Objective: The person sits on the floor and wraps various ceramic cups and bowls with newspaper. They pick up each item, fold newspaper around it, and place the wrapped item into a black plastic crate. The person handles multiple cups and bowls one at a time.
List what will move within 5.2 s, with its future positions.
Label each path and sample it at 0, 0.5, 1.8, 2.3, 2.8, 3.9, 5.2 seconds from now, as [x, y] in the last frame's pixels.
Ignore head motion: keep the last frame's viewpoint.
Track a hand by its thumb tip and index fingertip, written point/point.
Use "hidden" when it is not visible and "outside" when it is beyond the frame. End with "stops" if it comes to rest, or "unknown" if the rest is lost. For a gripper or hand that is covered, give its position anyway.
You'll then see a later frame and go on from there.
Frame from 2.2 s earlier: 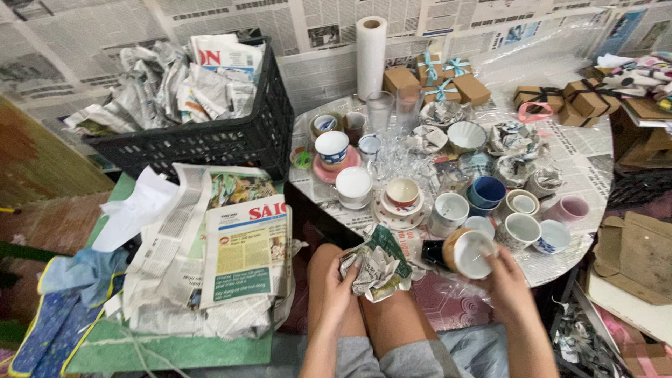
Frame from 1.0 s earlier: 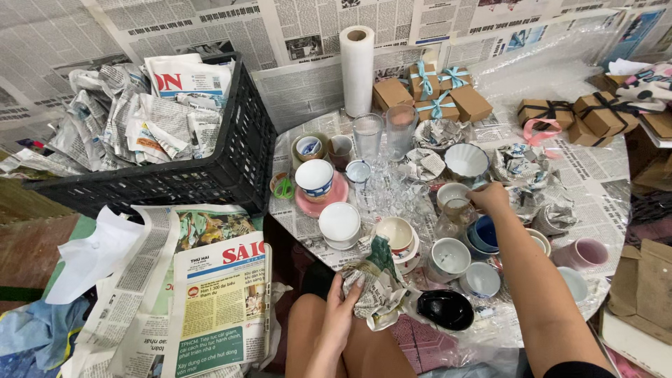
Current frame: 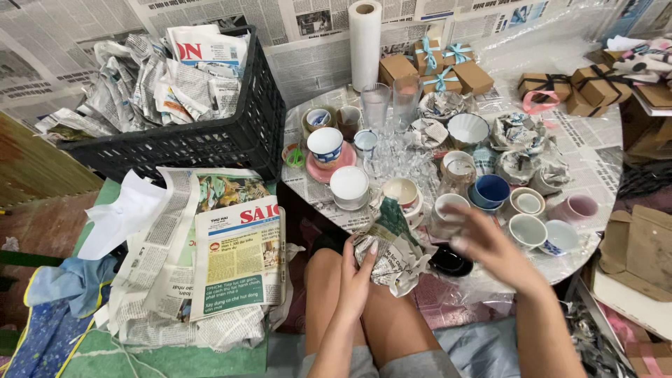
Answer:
newspaper sheet with green patch: [393, 250] [402, 271] [411, 288] [407, 304] [403, 304] [412, 321] [414, 284]
left hand: [372, 248]/[367, 233] [380, 273]/[368, 252] [381, 283]/[381, 275] [368, 291]/[367, 276] [372, 295]/[364, 271] [355, 283]/[362, 291] [372, 279]/[371, 269]
right hand: [454, 240]/[446, 205] [445, 282]/[424, 272] [430, 293]/[442, 258] [446, 285]/[439, 273] [441, 300]/[443, 264] [443, 302]/[445, 304] [450, 287]/[444, 275]

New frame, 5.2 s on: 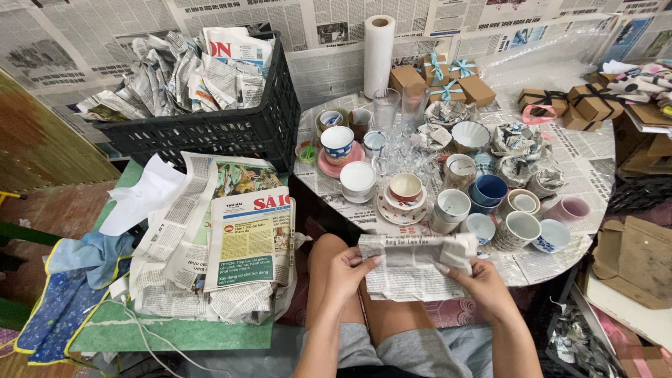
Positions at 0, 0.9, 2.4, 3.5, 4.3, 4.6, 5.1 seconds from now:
newspaper sheet with green patch: [416, 267] [416, 263] [360, 222] [241, 91] [246, 88] stops
left hand: [377, 259]/[377, 251] [391, 252]/[391, 240] [329, 209]/[330, 212] [246, 113]/[248, 109] [291, 106]/[287, 85] [390, 137]/[391, 126] [427, 154]/[424, 145]
right hand: [450, 272]/[444, 262] [440, 273]/[439, 254] [378, 229]/[372, 229] [238, 128]/[254, 107] [359, 114]/[353, 102] [447, 125]/[448, 125] [438, 154]/[445, 162]

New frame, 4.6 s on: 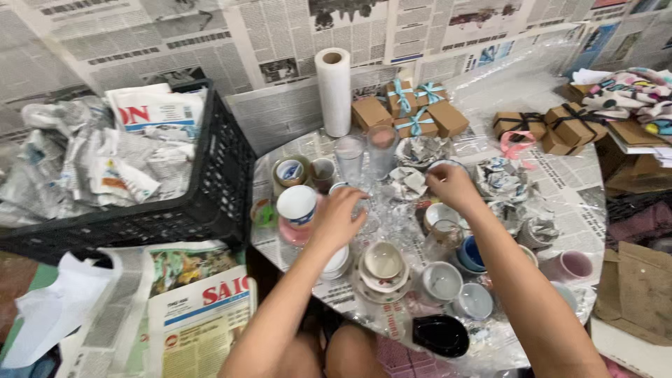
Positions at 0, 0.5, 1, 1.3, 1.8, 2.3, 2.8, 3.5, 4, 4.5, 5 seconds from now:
newspaper sheet with red masthead: [406, 184] [409, 186] [415, 182] [433, 164] [406, 277] [388, 367] outside outside outside outside outside
left hand: [364, 214]/[364, 198] [408, 207]/[403, 195] [410, 206]/[393, 175] [416, 194]/[391, 166] [398, 306]/[383, 278] [379, 372]/[381, 350] outside/[374, 370] outside/[364, 370] outside/[372, 374] outside/[365, 366] outside
right hand: [428, 179]/[429, 177] [419, 196]/[428, 205] [429, 189]/[430, 199] [449, 174]/[447, 185] [439, 295]/[437, 307] outside/[401, 371] outside outside outside outside outside

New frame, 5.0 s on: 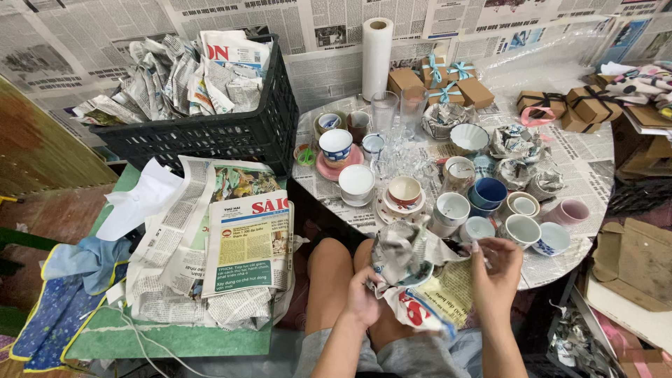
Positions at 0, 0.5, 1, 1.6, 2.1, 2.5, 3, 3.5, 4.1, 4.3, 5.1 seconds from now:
newspaper sheet with red masthead: [420, 273] [412, 255] [390, 227] [377, 195] [367, 200] [371, 201] [377, 215] [395, 248] [415, 272] [415, 266] [350, 214]
light blue flowered bowl: [416, 276] [411, 253] [407, 231] [449, 129] [433, 143] [430, 146] [430, 140] stops
left hand: [377, 275]/[395, 261] [373, 259]/[385, 245] [359, 226]/[361, 213] [337, 199]/[346, 192] [344, 230]/[338, 203] [334, 210]/[344, 204] [332, 215]/[344, 209] [338, 235]/[349, 231] [383, 304]/[363, 241] [373, 277]/[361, 245] [341, 261]/[340, 249]
right hand: [478, 245]/[491, 239] [431, 270]/[436, 264] [430, 227]/[428, 222] [463, 134]/[462, 137] [445, 147]/[447, 147] [440, 150]/[448, 154] [421, 172]/[410, 135] [432, 222]/[432, 215] [454, 234]/[454, 233] [461, 236]/[458, 231] [456, 252]/[432, 246]

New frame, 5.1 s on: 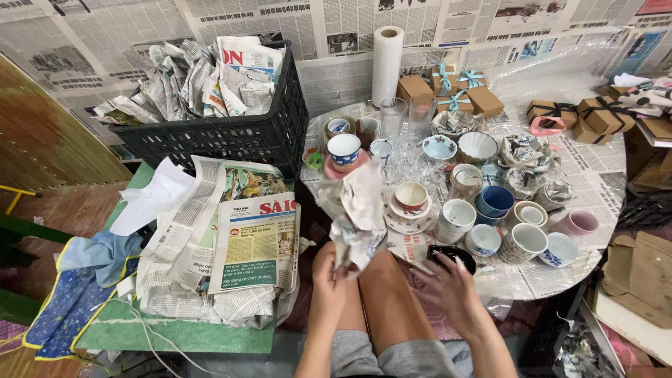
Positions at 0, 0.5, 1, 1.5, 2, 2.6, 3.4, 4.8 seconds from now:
newspaper sheet with red masthead: [357, 217] [372, 250] [372, 252] [381, 274] [390, 281] [393, 282] [399, 273] [350, 255]
left hand: [347, 263]/[346, 251] [379, 298]/[370, 290] [333, 276]/[323, 262] [324, 266]/[315, 239] [326, 272]/[326, 247] [314, 257]/[331, 257] [331, 257]/[312, 231] [315, 241]/[351, 230]
right hand: [461, 258]/[437, 252] [416, 239]/[402, 221] [412, 262]/[405, 244] [447, 258]/[443, 238] [442, 269]/[433, 259] [469, 269]/[451, 264] [476, 264]/[461, 250] [411, 326]/[404, 315]

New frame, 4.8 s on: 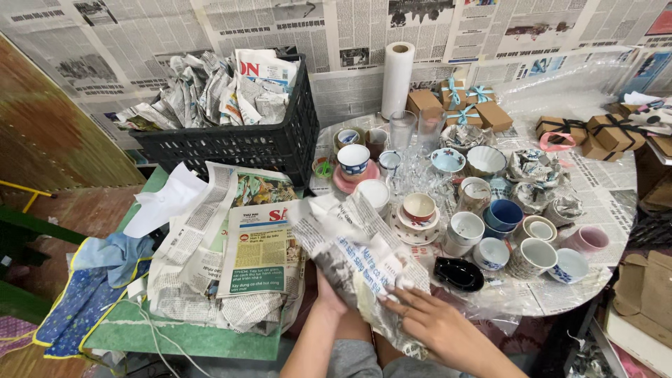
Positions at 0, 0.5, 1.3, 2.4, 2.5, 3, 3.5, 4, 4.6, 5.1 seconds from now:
newspaper sheet with red masthead: [359, 262] [386, 265] [405, 277] [402, 297] [399, 301] [392, 281] [390, 278] [355, 228] [258, 98] [264, 96]
left hand: [324, 247]/[360, 237] [365, 256]/[365, 246] [377, 297]/[384, 263] [373, 299]/[385, 276] [372, 308]/[385, 281] [377, 287]/[374, 276] [382, 273]/[369, 265] [341, 220]/[340, 232] [257, 114]/[237, 98] [266, 112]/[267, 117]
right hand: [419, 335]/[412, 324] [417, 341]/[403, 322] [411, 265]/[411, 231] [415, 305]/[409, 277] [417, 314]/[403, 288] [402, 281]/[407, 286] [395, 275]/[409, 268] [368, 223]/[380, 210] [285, 123]/[277, 107] [266, 124]/[270, 120]

